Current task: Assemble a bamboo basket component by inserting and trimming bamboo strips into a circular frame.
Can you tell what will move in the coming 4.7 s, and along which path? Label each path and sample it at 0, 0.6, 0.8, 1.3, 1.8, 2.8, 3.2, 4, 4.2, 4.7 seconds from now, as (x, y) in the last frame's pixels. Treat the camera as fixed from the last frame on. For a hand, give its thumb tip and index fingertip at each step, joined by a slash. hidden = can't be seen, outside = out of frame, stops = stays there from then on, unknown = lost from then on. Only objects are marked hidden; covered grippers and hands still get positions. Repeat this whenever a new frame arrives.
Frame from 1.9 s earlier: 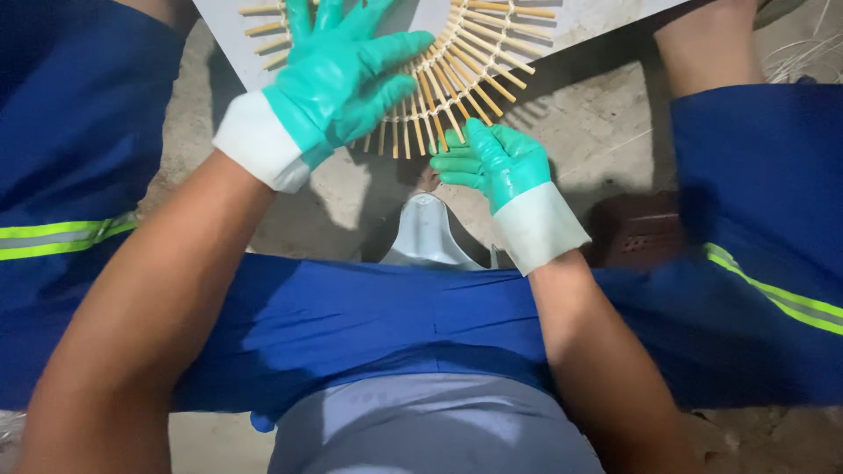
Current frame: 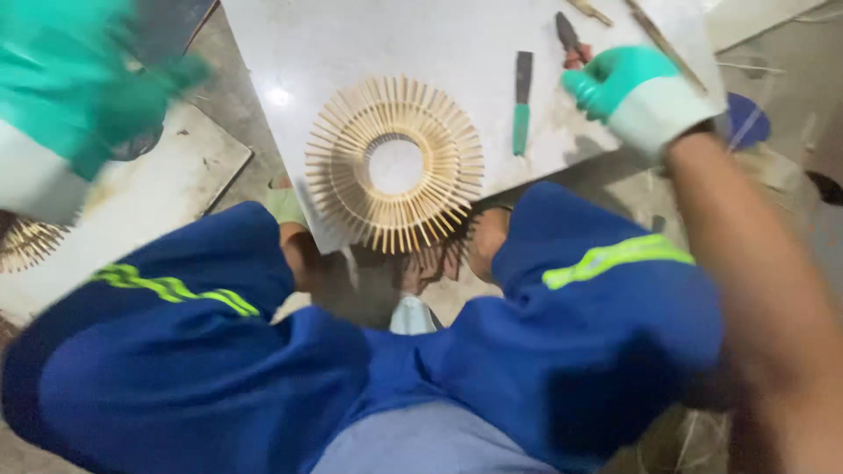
circular bamboo spoke frame: (394, 165) (383, 146) (368, 148) stops
flat knife with green handle: (522, 103) (498, 75) (395, 138) (405, 143) (392, 146) (394, 137) (389, 149) (391, 144) (388, 152) (394, 146)
right hand: (567, 83)/(588, 94) (496, 78)/(495, 80) (396, 148)/(388, 141) (388, 148)/(392, 160) (381, 143)/(381, 163) (383, 135)/(381, 152) (377, 144)/(377, 163) (379, 140)/(378, 158) (378, 149)/(379, 166) (382, 145)/(382, 165)

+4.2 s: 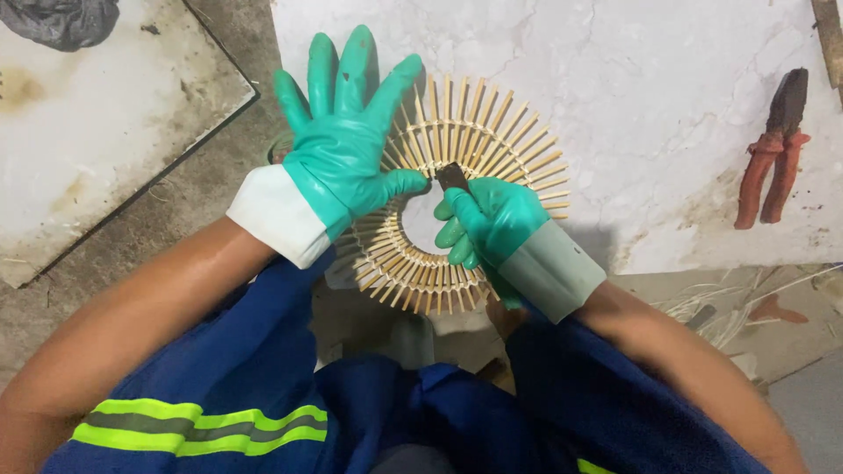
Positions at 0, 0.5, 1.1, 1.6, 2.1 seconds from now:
left hand: (422, 196)/(409, 60) (425, 195)/(413, 56) (425, 190)/(392, 68) (424, 194)/(391, 57) (428, 200)/(417, 69)

